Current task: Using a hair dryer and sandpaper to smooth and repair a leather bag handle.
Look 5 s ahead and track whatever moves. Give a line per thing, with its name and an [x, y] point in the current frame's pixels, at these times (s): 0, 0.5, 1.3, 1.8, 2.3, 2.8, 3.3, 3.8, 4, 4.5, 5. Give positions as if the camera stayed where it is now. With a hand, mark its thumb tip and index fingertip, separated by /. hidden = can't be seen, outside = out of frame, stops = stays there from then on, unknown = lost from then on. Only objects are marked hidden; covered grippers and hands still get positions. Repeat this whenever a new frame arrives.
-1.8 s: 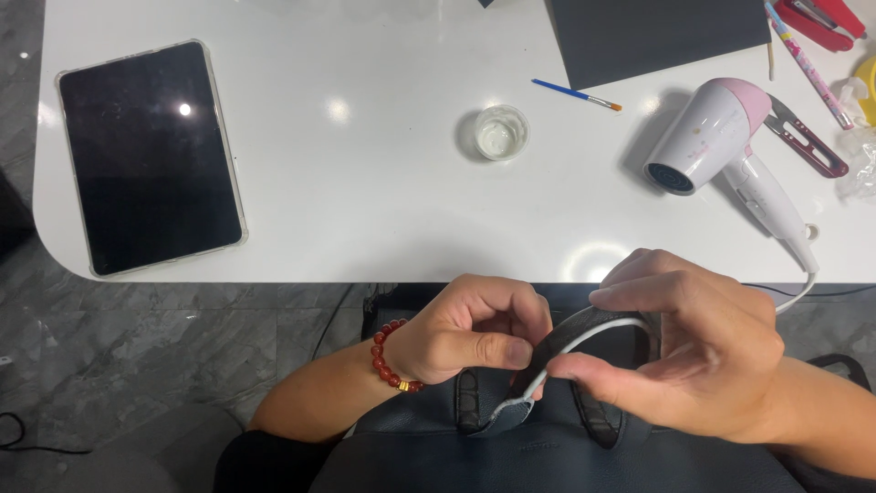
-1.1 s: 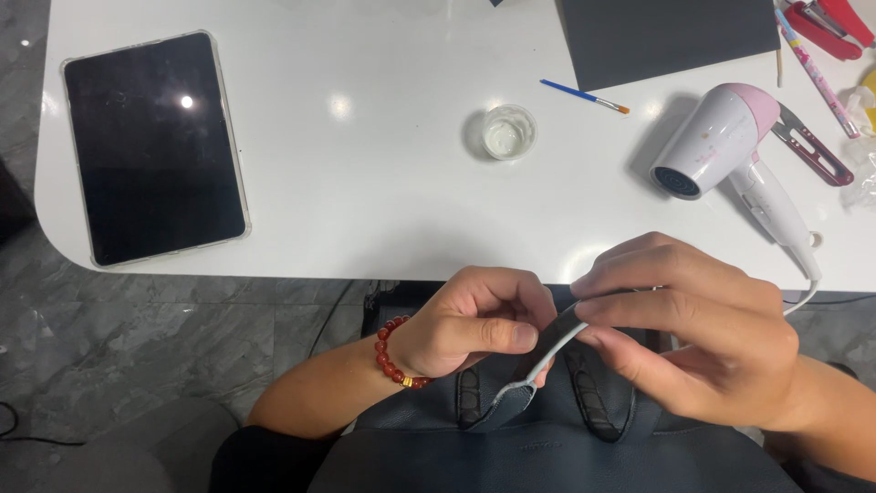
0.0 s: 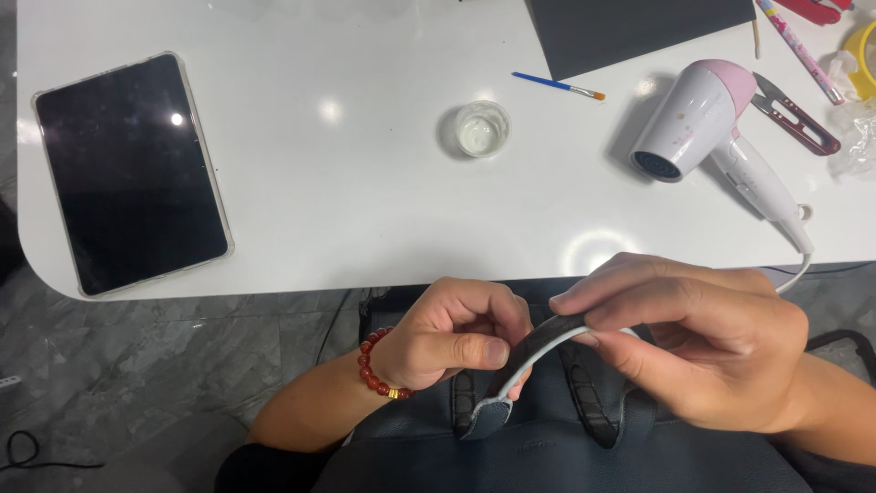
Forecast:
dark leather handbag: [542, 427] [547, 427] [553, 424] [555, 423] [558, 423] [551, 421] [541, 420] [523, 421] [524, 420] [529, 425] [523, 416]
left hand: [499, 346]/[513, 348] [494, 342]/[509, 346] [484, 332]/[501, 337] [476, 334]/[495, 338] [478, 316]/[495, 325] [464, 302]/[481, 309] [477, 310]/[495, 314] [489, 311]/[502, 317] [486, 310]/[501, 316] [476, 287]/[504, 287] [480, 358]/[485, 284]
right hand: [603, 334]/[606, 319] [601, 326]/[616, 303] [591, 318]/[615, 286] [583, 308]/[610, 292] [602, 293]/[588, 294] [609, 335]/[574, 292] [609, 320]/[588, 284] [623, 295]/[613, 275] [618, 285]/[611, 272] [612, 295]/[606, 270] [615, 301]/[615, 272]

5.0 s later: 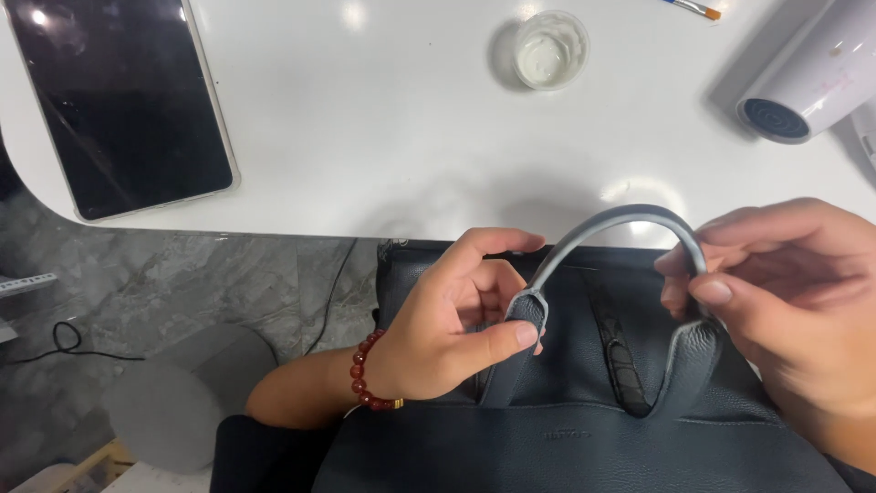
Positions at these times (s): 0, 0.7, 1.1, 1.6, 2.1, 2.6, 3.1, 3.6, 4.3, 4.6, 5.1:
dark leather handbag: [568, 404] [579, 394] [580, 394] [581, 392] [578, 393] [579, 394] [575, 394] [548, 384] [540, 375] [540, 378] [555, 379]
left hand: [526, 334]/[539, 245] [522, 330]/[548, 258] [523, 336]/[547, 245] [533, 336]/[554, 233] [531, 343]/[552, 236] [530, 339]/[550, 229] [512, 352]/[516, 232] [531, 351]/[493, 255] [529, 351]/[485, 285] [536, 355]/[496, 296] [534, 360]/[486, 294]
right hand: [708, 284]/[716, 249] [706, 283]/[704, 231] [706, 271]/[712, 216] [707, 323]/[724, 254] [703, 318]/[720, 254] [706, 315]/[716, 253] [689, 265]/[734, 208] [537, 297]/[568, 284] [539, 311]/[561, 301] [545, 315]/[566, 313] [539, 330]/[564, 323]

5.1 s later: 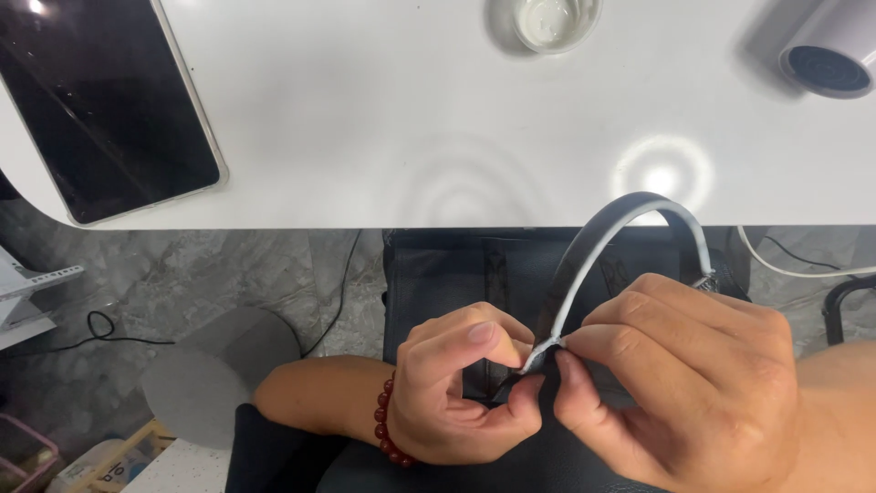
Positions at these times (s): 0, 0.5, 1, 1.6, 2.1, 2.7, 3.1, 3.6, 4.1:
left hand: [543, 374]/[489, 321] [537, 365]/[478, 286] [523, 358]/[471, 259] [529, 360]/[488, 259] [537, 361]/[491, 262] [531, 348]/[481, 257] [531, 350]/[481, 258] [531, 365]/[495, 248] [516, 365]/[502, 238]
right hand: [550, 352]/[580, 346] [560, 363]/[585, 333] [565, 361]/[593, 327] [575, 355]/[585, 332] [596, 349]/[588, 326] [565, 362]/[569, 333] [562, 358]/[560, 341] [574, 368]/[571, 348] [694, 264]/[743, 192]

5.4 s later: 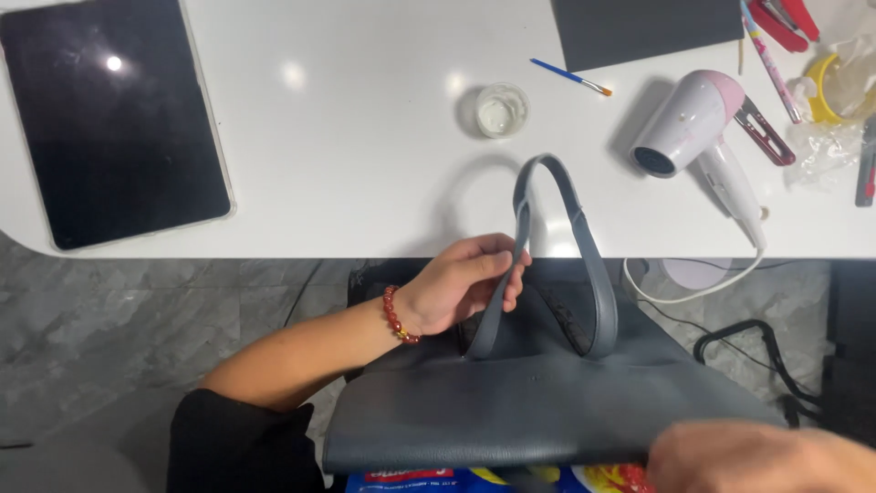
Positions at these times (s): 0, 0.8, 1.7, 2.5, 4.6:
dark leather handbag: [541, 377] [541, 369] [596, 397] [559, 403] [472, 380]
pink and white hair dryer: [695, 126] [695, 126] [695, 126] [646, 141] hidden
left hand: [506, 253]/[521, 263] [495, 246]/[512, 252] [513, 298]/[519, 291] [500, 295]/[508, 290] [495, 292]/[491, 285]
right hand: [724, 450]/[683, 442] [679, 377]/[664, 372] outside [678, 213]/[701, 151] unknown

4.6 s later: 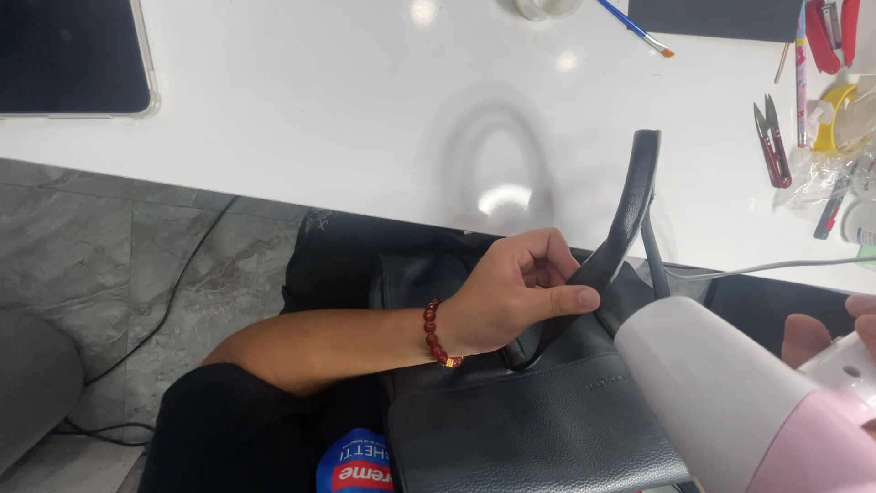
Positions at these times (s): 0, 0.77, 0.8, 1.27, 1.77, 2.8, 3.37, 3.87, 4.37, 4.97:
dark leather handbag: [541, 390] [610, 393] [612, 393] [599, 444] [566, 419] [642, 431] [613, 419] [613, 415] [594, 410] [666, 421]
pink and white hair dryer: hidden hidden hidden hidden [739, 386] [720, 304] [727, 339] [801, 245] [775, 247] [785, 165]
left hand: [588, 298]/[573, 285] [591, 295]/[572, 285] [591, 295]/[573, 287] [584, 293]/[574, 282] [578, 299]/[572, 289] [591, 273]/[627, 270] [546, 280]/[565, 281] [529, 301]/[549, 296] [587, 299]/[595, 281] [694, 270]/[684, 276]

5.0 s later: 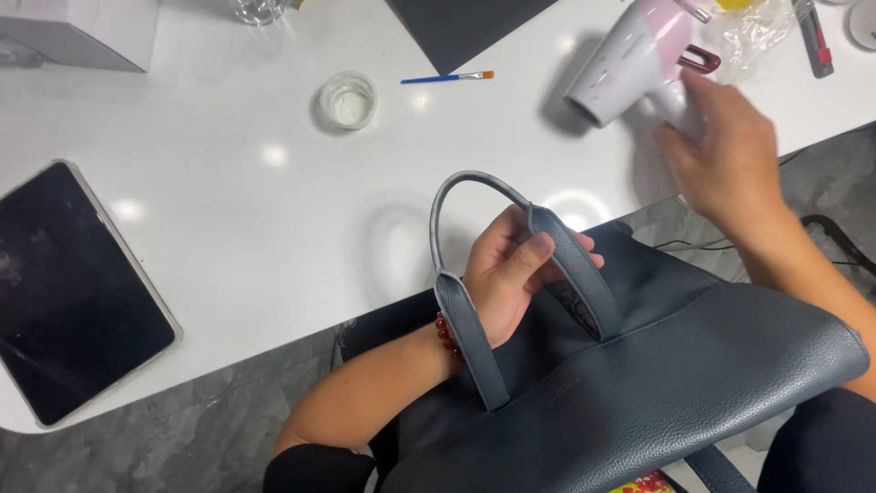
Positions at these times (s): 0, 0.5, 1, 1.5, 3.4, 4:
dark leather handbag: [595, 381] [616, 379] [606, 385] [617, 395] [535, 369] [535, 376]
pink and white hair dryer: [638, 62] [605, 78] stops
small yellow-backed sandpaper piece: hidden outside outside outside [557, 145] [549, 282]
left hand: [540, 235]/[561, 235] [559, 287]/[587, 297] [527, 281]/[572, 281] [603, 337]/[631, 292] [484, 255]/[515, 264] [510, 249]/[531, 255]
right hand: [663, 133]/[697, 79] [656, 176]/[674, 133] [671, 188]/[666, 179] [638, 279]/[613, 259] [634, 189]/[619, 152] [569, 296]/[581, 271]

